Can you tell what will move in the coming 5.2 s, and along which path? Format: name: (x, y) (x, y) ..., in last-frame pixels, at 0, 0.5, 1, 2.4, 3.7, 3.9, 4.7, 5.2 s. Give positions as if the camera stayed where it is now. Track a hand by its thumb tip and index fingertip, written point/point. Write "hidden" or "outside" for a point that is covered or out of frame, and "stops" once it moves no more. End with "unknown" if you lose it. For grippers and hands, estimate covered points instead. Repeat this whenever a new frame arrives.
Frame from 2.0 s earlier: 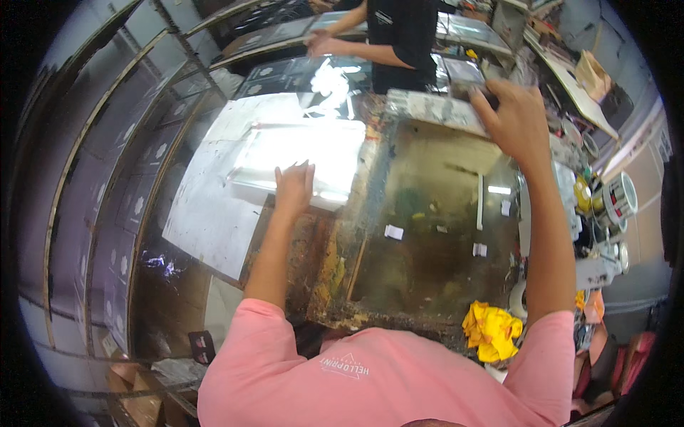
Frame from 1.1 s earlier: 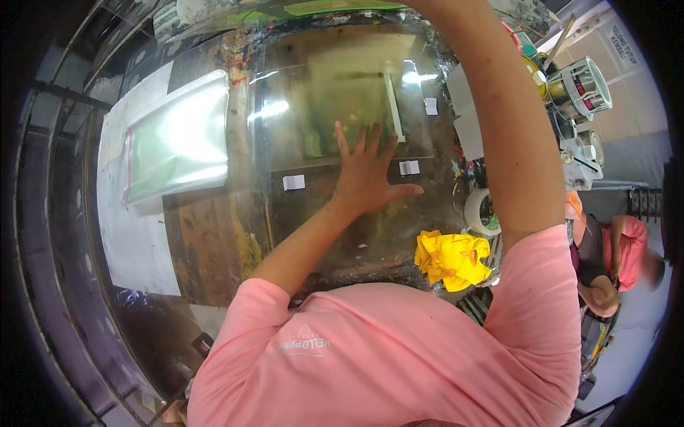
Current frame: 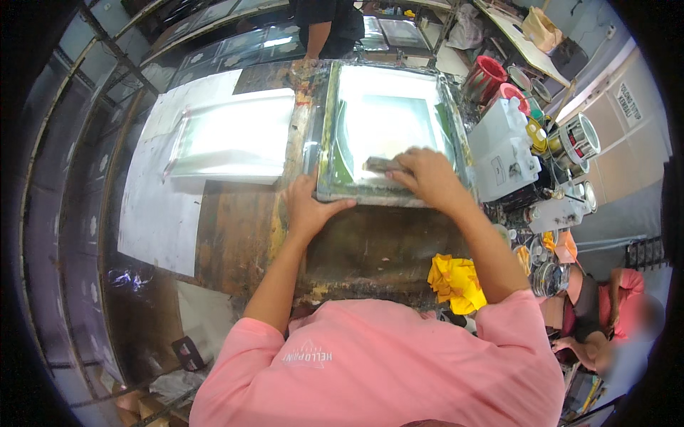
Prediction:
screen printing frame: (391, 133) (392, 136) (388, 132) (379, 41) (402, 62) (395, 58) (414, 55) (402, 58)
wooden squeegee: (393, 165) (394, 133) (394, 107) (411, 9) (415, 33) (411, 28) hidden hidden
clear plastic sheet: hidden hidden hidden (370, 130) (257, 42) (257, 42) hidden hidden
clear plastic sheet: hidden hidden hidden hidden (232, 138) (260, 135) (383, 155) (383, 151)
left hand: (352, 206)/(318, 169) (354, 219)/(321, 174) (354, 215)/(319, 171) (329, 136)/(309, 117) (240, 133)/(244, 138) (298, 143)/(294, 144) (439, 220)/(422, 174) (439, 219)/(422, 176)
right hand: (391, 176)/(399, 171) (383, 140)/(385, 130) (385, 116)/(390, 108) (402, 7)/(426, 17) (395, 32)/(422, 39) (392, 27)/(421, 30) (389, 5)/(421, 23) (384, 9)/(421, 21)

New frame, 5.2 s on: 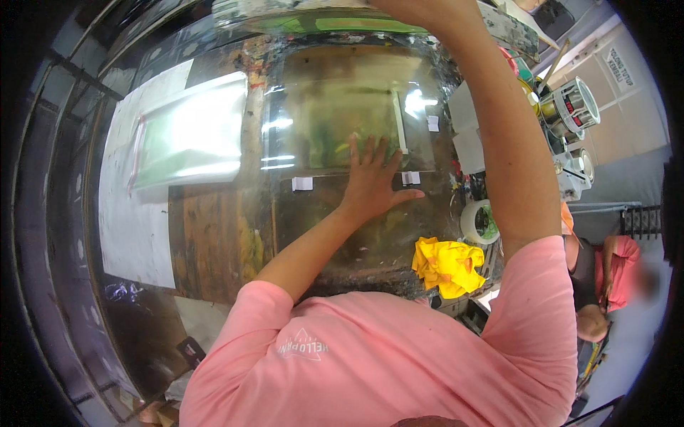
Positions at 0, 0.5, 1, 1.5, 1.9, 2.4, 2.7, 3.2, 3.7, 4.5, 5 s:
screen printing frame: (353, 19) (334, 20) (355, 96) (357, 109) (358, 108) (358, 108) (359, 107) (374, 65) (364, 17) (335, 16) (340, 21)
wooden squeegee: hidden hidden (361, 120) (366, 167) (352, 71) (361, 101) (364, 159) (381, 29) outside outside outside
clear plastic sheet: (351, 126) (351, 121) hidden hidden hidden hidden hidden (350, 131) (352, 124) (197, 106) (194, 68)
left hand: (420, 197)/(398, 149) (424, 189)/(401, 146) (326, 166)/(280, 125) (327, 205)/(287, 167) (325, 203)/(280, 160) (329, 200)/(280, 156) (326, 192)/(280, 155) (322, 151)/(263, 111) (335, 162)/(296, 132) (178, 135)/(154, 129) (225, 160)/(217, 147)
right hand: outside outside (354, 133)/(364, 105) (353, 183)/(360, 163) (342, 78)/(353, 71) (351, 110)/(359, 98) (357, 170)/(371, 152) (343, 36)/(373, 22) outside outside outside

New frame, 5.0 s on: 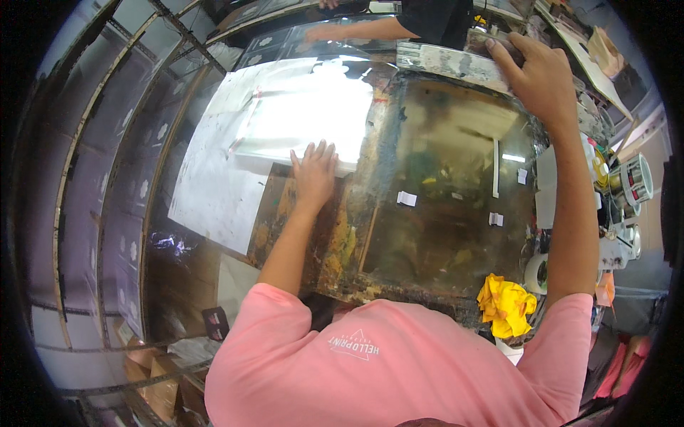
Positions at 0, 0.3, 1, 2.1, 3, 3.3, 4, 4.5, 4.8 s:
screen printing frame: (476, 70) (486, 84) (489, 78) (491, 82) (466, 148) (464, 148) (464, 146) (475, 139) (487, 108)
wooden squeegee: (497, 45) (494, 56) (496, 45) hidden (457, 198) (462, 188) (467, 144) (475, 163) (499, 78)
clear plastic sheet: hidden (305, 123) (309, 123) (453, 165) hidden hidden hidden hidden (455, 160)
left hand: (335, 157)/(329, 144) (331, 153)/(324, 138) (323, 131)/(325, 124) (497, 247)/(493, 192) (417, 216)/(391, 175) (418, 224)/(392, 175) (420, 222)/(390, 170) (432, 183)/(392, 142) (429, 199)/(387, 151)
right hand: (493, 47)/(509, 35) (489, 57)/(507, 55) (488, 44)/(507, 46) (492, 27)/(505, 32) (454, 208)/(464, 201) (449, 192)/(460, 182) (457, 151)/(465, 143) (469, 173)/(483, 160) (483, 80)/(503, 79)

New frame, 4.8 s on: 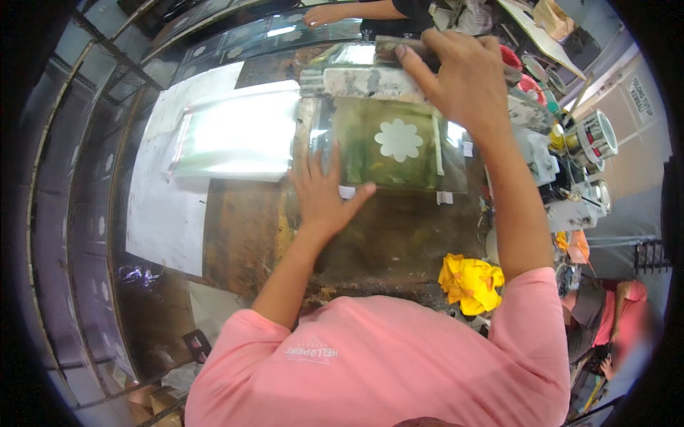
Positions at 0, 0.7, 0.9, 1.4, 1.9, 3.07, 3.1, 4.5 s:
screen printing frame: (411, 85) (394, 50) (384, 50) (386, 51) (406, 52) (407, 67) (405, 66) (463, 78)
wooden squeegee: (422, 51) (413, 15) (413, 15) (417, 19) hidden hidden hidden hidden
clear plastic sheet: (390, 144) (332, 115) (265, 105) (246, 104) (246, 104) hidden hidden hidden
clear plastic sheet: hidden hidden hidden (238, 139) (321, 131) (391, 151) stops
left hand: (369, 189)/(318, 147) (271, 129)/(252, 116) (232, 124)/(213, 117) (273, 156)/(268, 143) (369, 159)/(358, 140) (457, 220)/(439, 167) (457, 220)/(439, 167) (456, 234)/(440, 183)
right hand: (403, 56)/(429, 52) (409, 15)/(434, 13) (407, 13)/(434, 15) (416, 18)/(436, 17) outside/(433, 11) (402, 7)/(431, 21) (403, 8)/(432, 23) (396, 1)/(430, 7)

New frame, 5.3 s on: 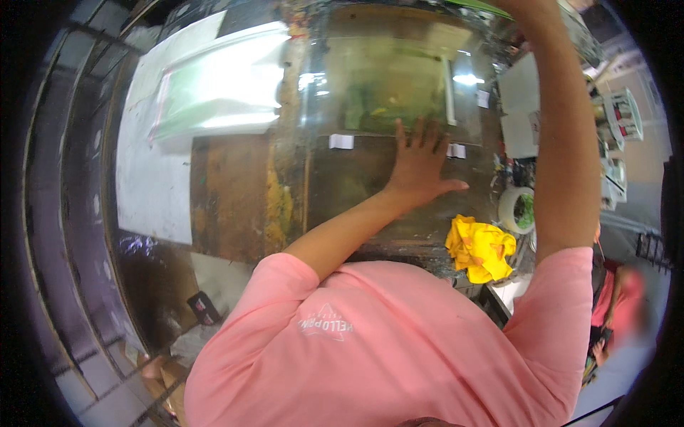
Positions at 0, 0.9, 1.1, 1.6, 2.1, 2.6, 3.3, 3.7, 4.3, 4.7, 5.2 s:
screen printing frame: (470, 6) outside outside (412, 47) (406, 74) (406, 72) (414, 71) (435, 17) outside outside outside
wooden squeegee: hidden hidden hidden (425, 35) (407, 143) (398, 15) (410, 118) outside outside stops
clear plastic sheet: (387, 88) (395, 93) (393, 89) (396, 94) (396, 94) (396, 94) (396, 94) (396, 94) (381, 61) (237, 79) (223, 43)
left hand: (464, 187)/(445, 132) (461, 185)/(443, 135) (444, 156)/(420, 110) (350, 87)/(307, 56) (359, 167)/(323, 124) (364, 168)/(320, 116) (362, 140)/(317, 101) (363, 124)/(307, 78) (309, 72)/(283, 51) (190, 94)/(177, 83) (264, 114)/(250, 96)
right hand: outside outside outside (403, 28)/(436, 9) (394, 157)/(405, 138) (387, 18)/(399, 16) (401, 123)/(420, 108) outside outside outside outside

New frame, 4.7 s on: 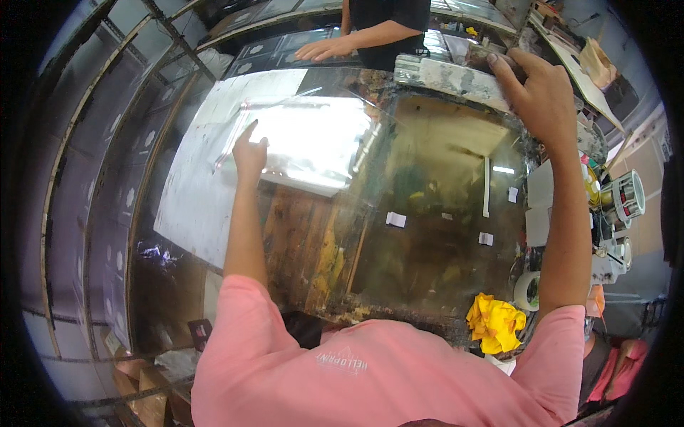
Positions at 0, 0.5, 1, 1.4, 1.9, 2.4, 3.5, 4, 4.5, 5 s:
screen printing frame: (470, 85) (469, 84) (482, 97) (492, 106) (479, 102) (484, 105) (488, 112) (484, 112) (495, 118) (458, 168)
wooden squeegee: (494, 61) (494, 60) (492, 66) hidden hidden hidden hidden hidden hidden (446, 219)
clear plastic sheet: (310, 139) (308, 103) (308, 103) hidden hidden hidden hidden hidden hidden hidden
clear plastic sheet: hidden (293, 144) (314, 139) (436, 177) (445, 184) (447, 183) (447, 184) (446, 183) (448, 185) hidden
left hand: (265, 138)/(254, 122) (331, 179)/(321, 158) (336, 153)/(331, 152) (474, 254)/(468, 202) (484, 266)/(478, 211) (485, 263)/(480, 209) (476, 273)/(471, 218) (477, 275)/(472, 219) (455, 192)/(411, 151) (407, 235)/(378, 190)
right hand: (495, 58)/(511, 61) (494, 59)/(510, 69) (487, 69)/(507, 74) (491, 59)/(507, 72) (489, 41)/(509, 56) (488, 56)/(505, 70) (487, 69)/(508, 73) (488, 55)/(510, 62) (486, 82)/(506, 71) (442, 230)/(452, 221)

